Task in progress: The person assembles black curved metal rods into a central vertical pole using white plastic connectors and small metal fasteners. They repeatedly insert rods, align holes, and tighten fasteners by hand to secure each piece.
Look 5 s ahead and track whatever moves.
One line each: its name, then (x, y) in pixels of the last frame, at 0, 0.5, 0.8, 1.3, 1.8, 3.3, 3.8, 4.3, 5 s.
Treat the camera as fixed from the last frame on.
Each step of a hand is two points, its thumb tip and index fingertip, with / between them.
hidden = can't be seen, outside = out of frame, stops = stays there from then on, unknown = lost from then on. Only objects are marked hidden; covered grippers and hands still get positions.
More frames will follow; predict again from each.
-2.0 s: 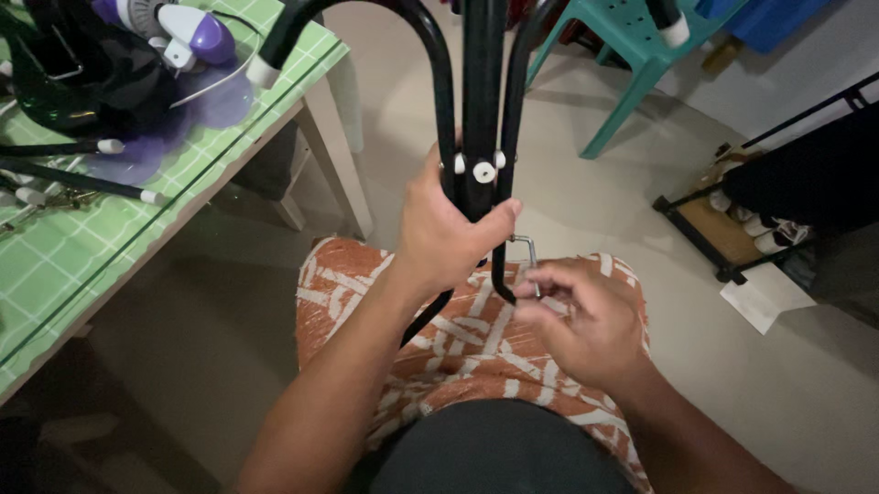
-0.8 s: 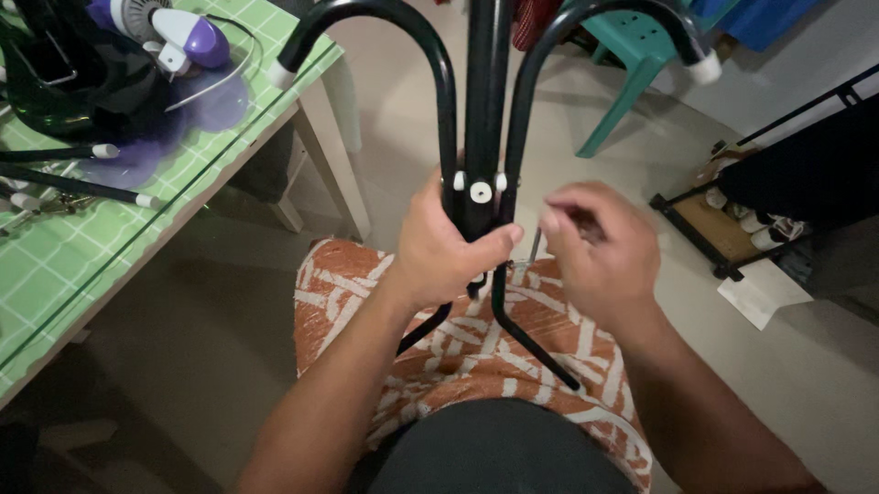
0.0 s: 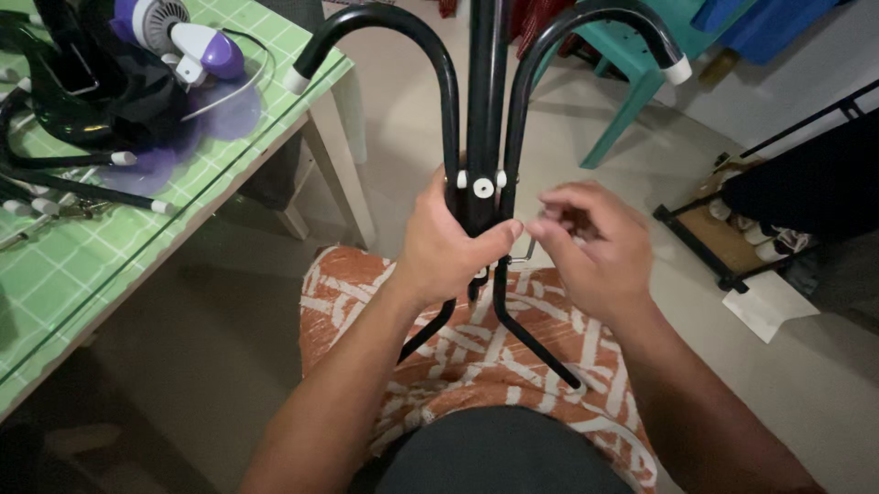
black rack pole with attached hooks: (483, 158) (461, 138) (457, 142) (452, 172) (432, 184) outside (85, 192) (293, 124) (285, 141)
silver hex key: (532, 242) (512, 257) (513, 243) (501, 252) (474, 254) hidden (448, 203) hidden hidden
black curved hook rod with white tips: (71, 188) (71, 188) (71, 188) (71, 188) (71, 188) outside (275, 102) (355, 141) (349, 154)
left hand: (514, 225)/(491, 184) (496, 195)/(471, 161) (495, 203)/(475, 170) (491, 233)/(473, 196) (462, 237)/(449, 207) (30, 366)/(16, 310) (182, 259)/(142, 199) (378, 176)/(328, 135) (361, 194)/(335, 166)
right hand: (538, 226)/(546, 207) (505, 302)/(507, 281) (515, 251)/(535, 212) (503, 205)/(500, 236) (468, 223)/(464, 240) (46, 149)/(64, 134) (414, 207)/(419, 195) (509, 282)/(517, 271) (481, 285)/(479, 279)

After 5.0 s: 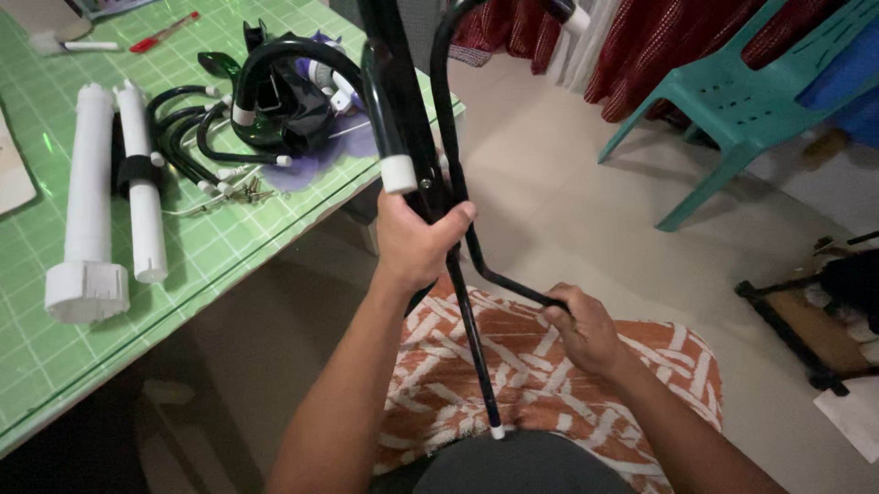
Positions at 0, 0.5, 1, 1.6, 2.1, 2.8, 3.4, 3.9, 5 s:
black rack pole with attached hooks: (420, 158) (234, 211) (169, 236) (186, 235) (158, 258) (180, 245) (409, 176) (540, 185) (598, 195)
silver hex key: hidden hidden hidden hidden hidden hidden (532, 202) (632, 235) (662, 233)
black curved hook rod with white tips: (455, 176) (272, 215) (190, 229) (208, 223) (185, 241) (206, 234) (442, 183) (580, 201) (625, 211)
small metal screw: hidden hidden hidden hidden hidden (221, 190) (462, 181) (588, 202) hidden
left hand: (470, 208)/(452, 183) (307, 243)/(253, 215) (247, 256)/(199, 234) (256, 252)/(215, 229) (242, 272)/(204, 251) (256, 263)/(218, 243) (456, 228)/(428, 184) (572, 247)/(551, 198) (605, 256)/(601, 199)
right hand: (550, 308)/(548, 304) (422, 223)/(420, 214) (267, 202)/(261, 194) (277, 193)/(263, 181) (238, 217)/(219, 211) (232, 194)/(215, 174) (470, 187)/(476, 175) (584, 203)/(595, 203) (640, 196)/(618, 227)

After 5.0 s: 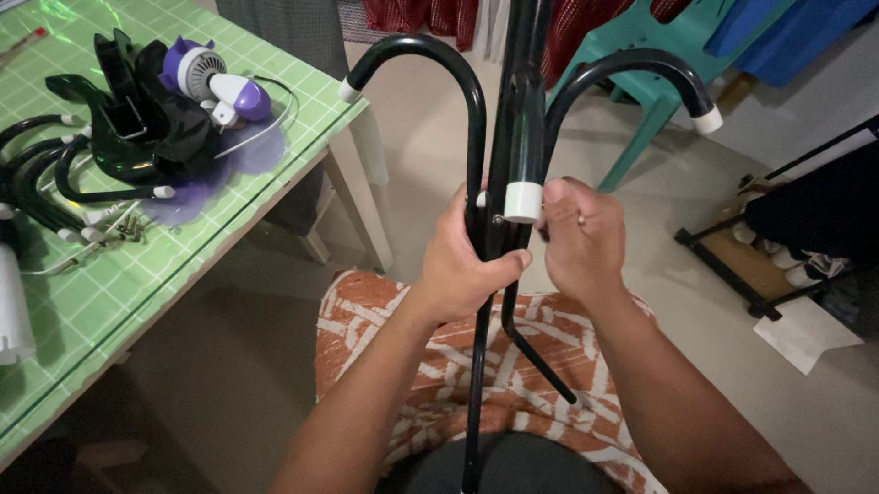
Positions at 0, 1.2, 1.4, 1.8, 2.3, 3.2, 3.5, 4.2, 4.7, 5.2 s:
black rack pole with attached hooks: (508, 192) (461, 183) (461, 184) (464, 186) (473, 188) (480, 189) (469, 183) stops
silver hex key: (580, 220) (566, 211) (575, 191) (560, 187) (556, 208) (538, 195) (528, 218) (535, 217) (538, 166) (525, 216)
black curved hook rod with white tips: (536, 206) (492, 194) (492, 193) (493, 195) (499, 198) (508, 200) (496, 196) stops
small metal screw: hidden (504, 192) (504, 193) (506, 195) (511, 197) (522, 198) (510, 193) (514, 193) (514, 195) (506, 193)
left hand: (525, 255)/(513, 195) (495, 243)/(472, 206) (495, 243)/(472, 206) (496, 243)/(475, 202) (500, 247)/(482, 202) (509, 247)/(491, 197) (498, 242)/(476, 198) (503, 242)/(483, 195) (506, 242)/(486, 200) (498, 243)/(477, 198)
right hand: (551, 186)/(539, 219) (547, 216)/(541, 209) (557, 203)/(551, 194) (545, 193)/(544, 185) (531, 198)/(543, 193) (548, 175)/(535, 179) (545, 254)/(526, 243) (551, 275)/(520, 240) (552, 208)/(530, 168) (522, 248)/(539, 209)

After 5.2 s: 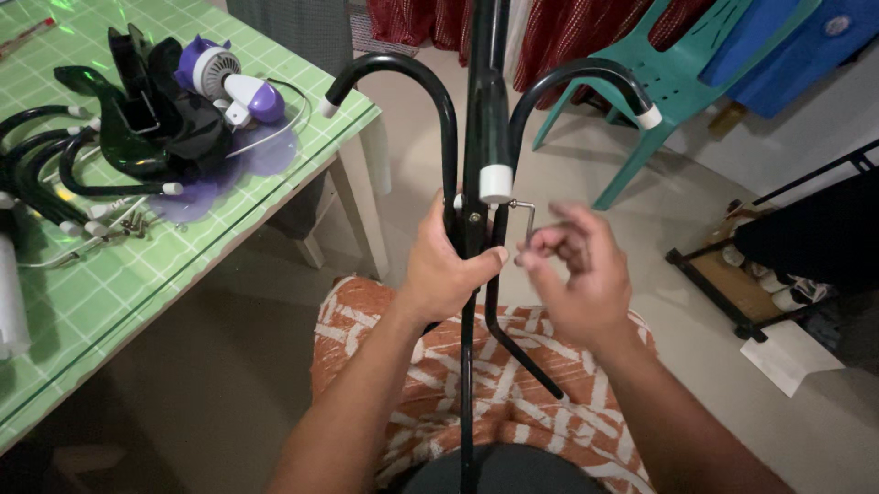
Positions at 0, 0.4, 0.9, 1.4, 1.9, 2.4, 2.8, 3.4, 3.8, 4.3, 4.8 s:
black rack pole with attached hooks: (477, 191) (488, 191) (488, 191) (517, 208) (529, 207) (489, 205) (517, 222) (476, 201) (454, 195) (381, 211) (134, 304)
silver hex key: (530, 226) (543, 208) (540, 225) (583, 249) (576, 232) (569, 281) (561, 237) (525, 250) (520, 254) (448, 269) (184, 284)
black curved hook rod with white tips: (503, 206) (514, 206) (516, 209) (547, 226) (560, 234) (528, 229) (541, 241) (506, 220) (488, 211) (420, 223) (178, 284)
small metal screw: (512, 203) (523, 208) (525, 209) (564, 239) (562, 228) (546, 242) (544, 239) (519, 231) (498, 224) (418, 233) (155, 290)
left hand: (502, 251)/(482, 206) (513, 256)/(496, 211) (515, 258)/(497, 215) (541, 280)/(522, 229) (552, 290)/(538, 223) (525, 286)/(503, 216) (534, 300)/(518, 232) (510, 272)/(488, 220) (490, 270)/(475, 232) (433, 281)/(407, 219) (229, 320)/(164, 287)
right hand: (526, 257)/(544, 220) (554, 183)/(561, 170) (537, 246)/(537, 236) (574, 272)/(598, 264) (584, 235)/(570, 241) (560, 320)/(590, 278) (576, 186)/(564, 186) (523, 213)/(517, 271) (518, 277)/(520, 227) (443, 254)/(434, 233) (214, 312)/(182, 271)

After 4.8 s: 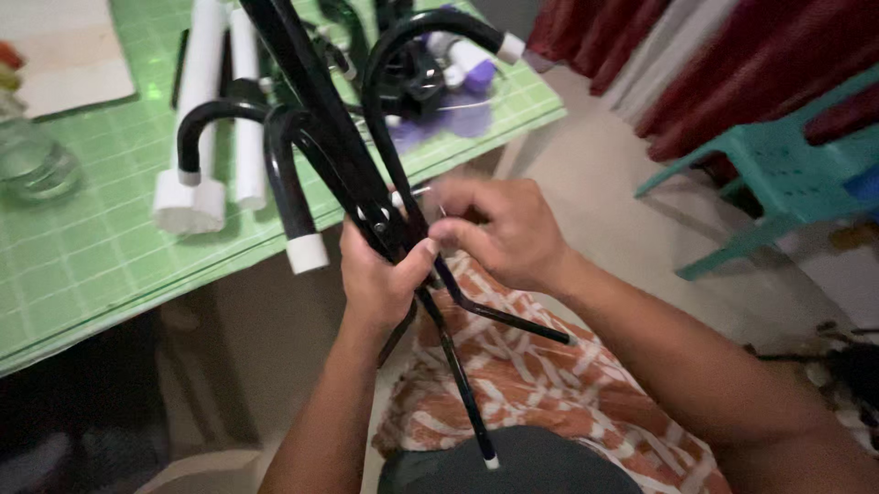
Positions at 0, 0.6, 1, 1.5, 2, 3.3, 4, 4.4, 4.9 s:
black rack pole with attached hooks: (371, 199) (321, 201) (322, 194) (315, 191) (310, 192) (368, 163) (692, 203) (713, 211) (714, 204)
silver hex key: (434, 198) (396, 211) (377, 218) hidden hidden hidden hidden hidden hidden
black curved hook rod with white tips: (407, 196) (349, 210) (346, 197) (344, 200) (340, 198) (409, 168) (726, 231) (734, 240) (734, 237)
small metal screw: (412, 193) hidden hidden hidden hidden hidden (732, 231) (735, 235) (739, 240)
small metal screw: hidden hidden hidden hidden hidden (460, 197) (718, 310) (705, 311) hidden
left hand: (432, 240)/(393, 195) (367, 233)/(328, 210) (362, 229)/(332, 198) (360, 228)/(321, 200) (359, 225)/(325, 197) (425, 220)/(399, 177) (696, 287)/(699, 228) (703, 288)/(708, 238) (698, 280)/(710, 234)
right hand: (442, 229)/(439, 187) (369, 210)/(368, 203) (371, 198)/(368, 201) (383, 155)/(378, 149) (354, 171)/(361, 164) (477, 198)/(467, 192) (725, 316)/(725, 310) (716, 309)/(719, 313) (704, 318)/(716, 313)

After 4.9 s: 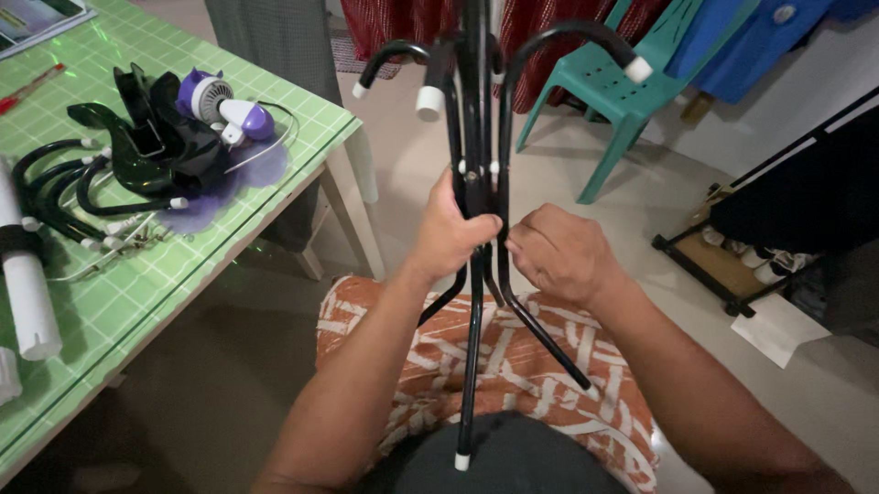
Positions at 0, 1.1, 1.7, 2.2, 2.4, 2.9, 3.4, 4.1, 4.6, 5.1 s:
black rack pole with attached hooks: (475, 151) (456, 164) (459, 172) (470, 174) (476, 171) (476, 182) (447, 178) (446, 176) (450, 188) (436, 181)
silver hex key: hidden (549, 238) (520, 253) (513, 265) (520, 266) (524, 259) (508, 279) (510, 268) (509, 240) (499, 271)
black curved hook rod with white tips: (504, 170) (487, 179) (488, 184) (497, 187) (502, 184) (504, 188) (475, 190) (477, 186) (482, 195) (464, 193)
small metal screw: (508, 170) (491, 177) (493, 182) hidden hidden hidden hidden hidden hidden hidden
small metal screw: hidden (501, 248) (502, 251) (505, 253) (506, 252) (508, 259) (489, 257) (489, 250) (491, 261) (478, 260)
left hand: (497, 217)/(488, 175) (483, 228)/(469, 185) (483, 231)/(467, 185) (492, 234)/(473, 180) (492, 234)/(473, 179) (495, 243)/(476, 183) (474, 238)/(454, 201) (475, 236)/(453, 203) (480, 249)/(461, 198) (465, 242)/(445, 197)
right hand: (512, 247)/(515, 239) (546, 239)/(538, 230) (514, 252)/(517, 247) (517, 257)/(519, 253) (518, 269)/(519, 263) (538, 248)/(540, 234) (512, 309)/(507, 298) (518, 275)/(510, 283) (505, 203)/(507, 204) (508, 296)/(502, 295)

